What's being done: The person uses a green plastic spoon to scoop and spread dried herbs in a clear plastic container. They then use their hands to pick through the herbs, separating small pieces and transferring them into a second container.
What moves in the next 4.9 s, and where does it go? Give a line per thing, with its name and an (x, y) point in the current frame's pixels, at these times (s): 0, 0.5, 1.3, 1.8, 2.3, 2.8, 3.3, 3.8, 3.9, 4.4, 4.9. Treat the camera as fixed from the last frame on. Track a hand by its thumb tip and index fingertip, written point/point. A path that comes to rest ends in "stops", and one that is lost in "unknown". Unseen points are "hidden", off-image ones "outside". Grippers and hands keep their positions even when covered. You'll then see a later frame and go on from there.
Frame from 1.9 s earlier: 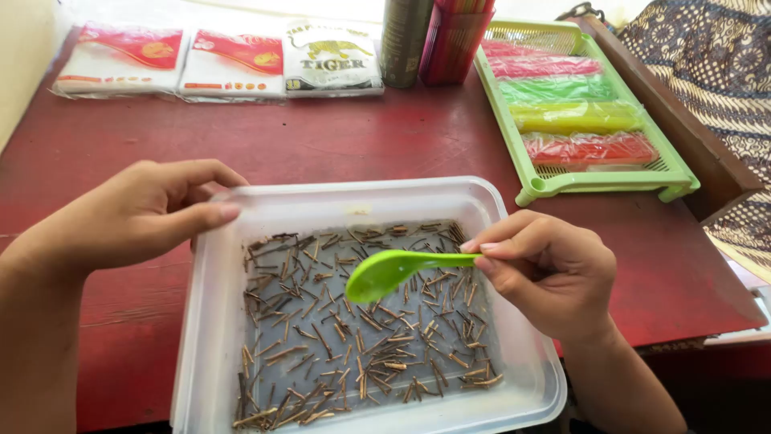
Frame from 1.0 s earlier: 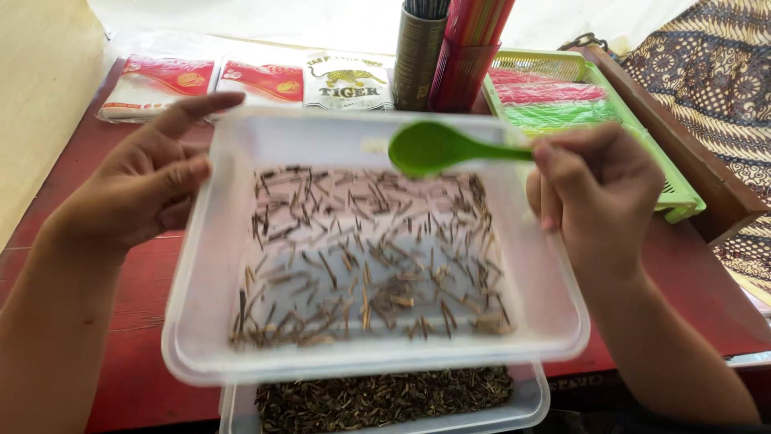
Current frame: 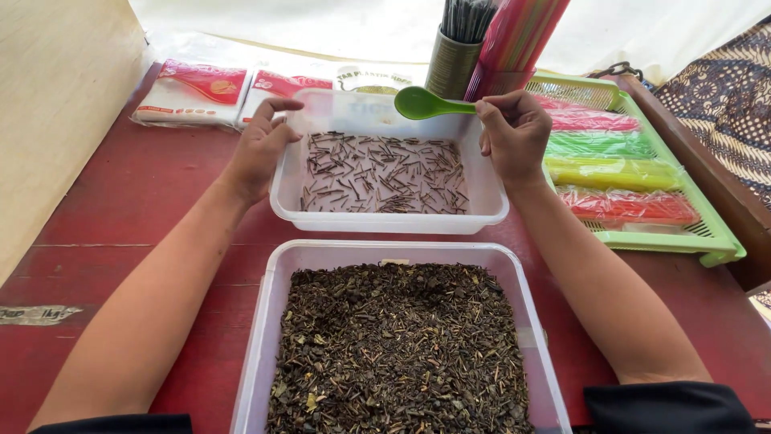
green plastic spoon: (434, 105) (426, 116) (426, 132) (316, 277) (294, 278) (292, 302) (339, 338) (413, 331) (404, 324) (319, 299) (294, 306)
clear plastic container with sparse stems: (388, 163) (384, 170) (385, 179) (373, 176) stops
left hand: (294, 136)/(298, 109) (296, 147)/(299, 122) (287, 124)/(292, 118) (239, 113)/(262, 129) (234, 134)/(250, 158) (350, 238)/(320, 259) (367, 256)/(341, 268) (379, 255)/(337, 264) (381, 257)/(340, 266) (365, 240)/(348, 268) (364, 246)/(341, 276)
right hand: (479, 103)/(484, 101) (469, 113)/(474, 110) (468, 108)/(473, 109) (364, 257)/(376, 252) (338, 287)/(346, 281) (318, 315)/(295, 305) (365, 353)/(351, 347) (452, 346)/(407, 336) (445, 335)/(405, 320) (362, 321)/(321, 288) (361, 331)/(302, 299)

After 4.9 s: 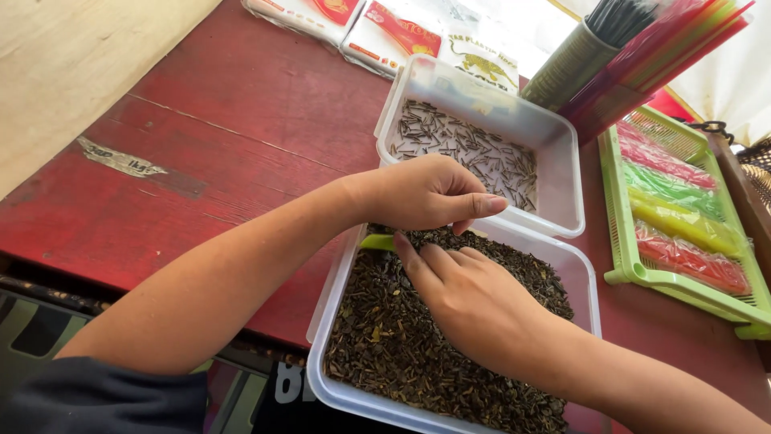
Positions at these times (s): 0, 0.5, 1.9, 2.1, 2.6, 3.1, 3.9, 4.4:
green plastic spoon: (385, 244) (375, 311) (366, 325) (356, 347) (367, 344) (352, 356) (373, 361) (417, 357)
left hand: (503, 207)/(453, 230) (504, 213)/(455, 234) (495, 232)/(445, 227) (493, 236)/(445, 225) (490, 238)/(445, 228) (489, 243)/(444, 231) (482, 247)/(442, 236) (472, 263)/(437, 246)
right hand: (442, 288)/(398, 239) (436, 349)/(382, 304) (414, 354)/(364, 299) (399, 370)/(351, 325) (369, 375)/(342, 338) (380, 375)/(333, 357) (387, 388)/(350, 378) (424, 385)/(393, 374)

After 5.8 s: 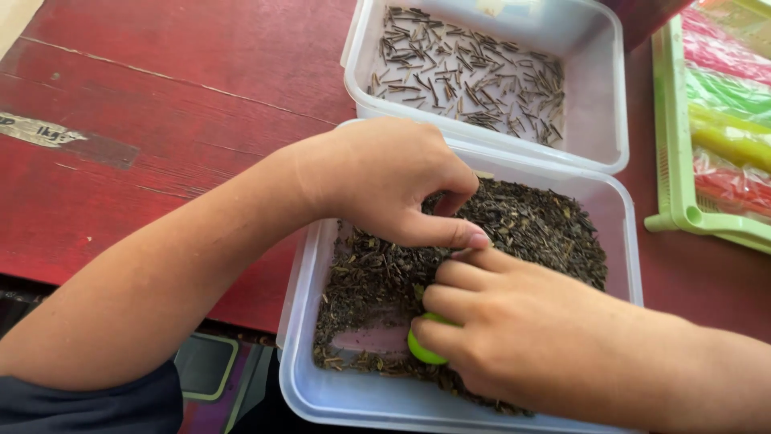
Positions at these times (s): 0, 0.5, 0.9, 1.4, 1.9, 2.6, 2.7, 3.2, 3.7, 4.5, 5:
green plastic spoon: (429, 336) (419, 338) (321, 345) (354, 290) (369, 285) (359, 288) (361, 279) (353, 208) (365, 198) (426, 198) (447, 200)
left hand: (477, 238)/(432, 220) (483, 236)/(433, 217) (483, 232)/(430, 213) (483, 228)/(429, 210) (484, 226)/(426, 209) (482, 144)/(468, 170) (445, 97)/(500, 148) (453, 47)/(495, 132) (484, 72)/(501, 125) (495, 147)/(475, 173) (487, 144)/(453, 160)
right hand: (449, 361)/(445, 348) (431, 356)/(413, 353) (340, 371)/(320, 359) (358, 317)/(331, 301) (382, 311)/(349, 290) (374, 318)/(326, 294) (370, 306)/(330, 284) (335, 223)/(329, 207) (352, 208)/(358, 197) (418, 213)/(420, 205) (445, 225)/(450, 211)

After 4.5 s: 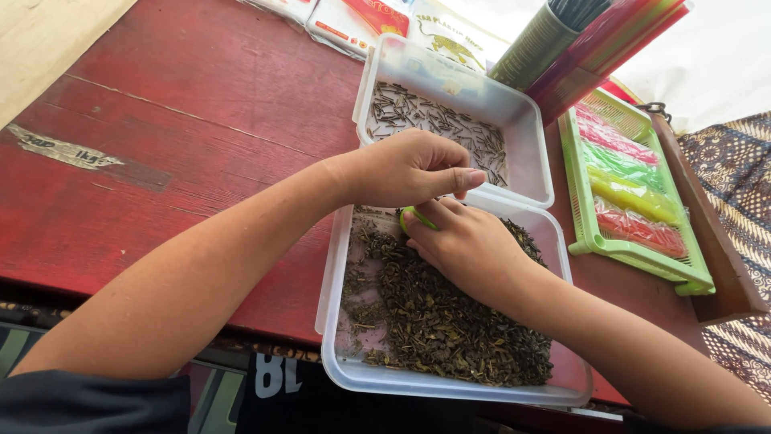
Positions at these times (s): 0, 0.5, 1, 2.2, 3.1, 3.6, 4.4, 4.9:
green plastic spoon: (419, 218) (433, 222) (376, 235) (380, 295) (421, 294) (424, 300) (443, 266) (393, 292)
left hand: (477, 176)/(461, 196) (470, 176)/(444, 187) (464, 142)/(452, 166) (471, 154)/(460, 175) (465, 175)/(451, 186) (463, 181)/(447, 192) (479, 149)/(467, 156) (479, 157)/(468, 161)
right hand: (413, 230)/(414, 224) (431, 241)/(435, 231) (373, 255)/(366, 243) (370, 292)/(363, 264) (406, 285)/(417, 259) (439, 307)/(408, 280) (430, 268)/(417, 269) (417, 269)/(421, 264)

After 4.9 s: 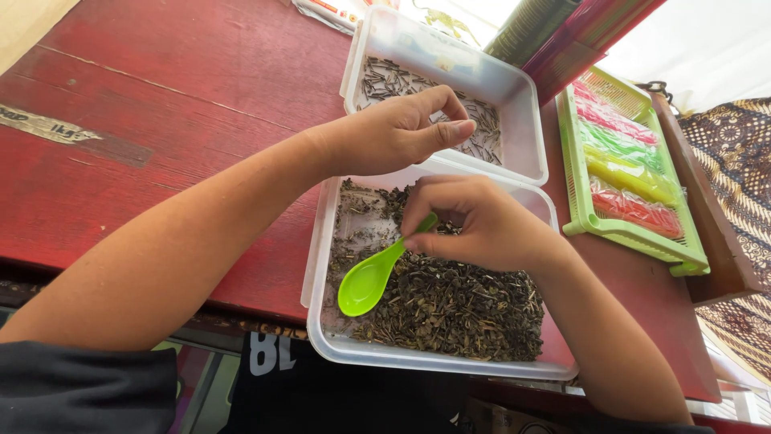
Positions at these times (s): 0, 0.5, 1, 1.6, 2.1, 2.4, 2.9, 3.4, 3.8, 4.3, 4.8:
green plastic spoon: (379, 268) (368, 280) (352, 244) (369, 234) (372, 249) (395, 231) (397, 216) (398, 208) (417, 201) (407, 154) (383, 231)
left hand: (469, 129)/(459, 136) (471, 127)/(469, 135) (464, 144)/(429, 154) (428, 135)/(392, 128) (405, 142)/(353, 134) (412, 138)/(364, 124) (425, 131)/(373, 127) (429, 128)/(379, 120) (430, 127)/(379, 120) (427, 127)/(379, 121) (423, 129)/(371, 120)
right hand: (404, 245)/(409, 239) (401, 257)/(394, 253) (416, 237)/(367, 221) (426, 224)/(388, 213) (421, 242)/(392, 233) (438, 232)/(415, 222) (446, 238)/(413, 207) (455, 237)/(420, 203) (474, 228)/(445, 194) (454, 184)/(428, 145) (444, 246)/(398, 221)

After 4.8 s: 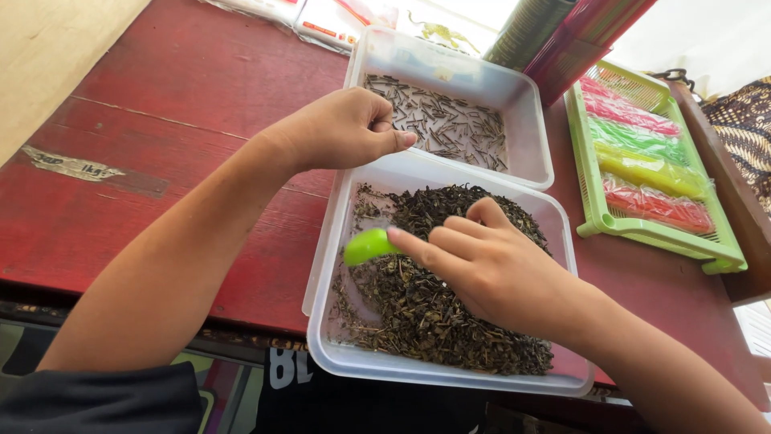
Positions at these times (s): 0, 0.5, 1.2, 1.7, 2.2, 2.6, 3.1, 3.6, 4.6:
green plastic spoon: (378, 244) (490, 208) (510, 214) (519, 204) (510, 195) (502, 203) (514, 228) (412, 239) (360, 247)
left hand: (416, 142)/(365, 138) (395, 155)/(351, 153) (399, 263)/(397, 264) (389, 273)/(393, 273) (392, 270)/(390, 277) (399, 258)/(396, 261) (407, 206)/(409, 207) (422, 151)/(420, 148) (381, 180)/(377, 178)
right hand: (440, 255)/(392, 234) (532, 225)/(520, 201) (554, 223)/(548, 212) (568, 212)/(558, 202) (560, 207)/(545, 193) (550, 213)/(540, 199) (576, 244)/(556, 221) (443, 224)/(412, 228) (431, 260)/(415, 237)

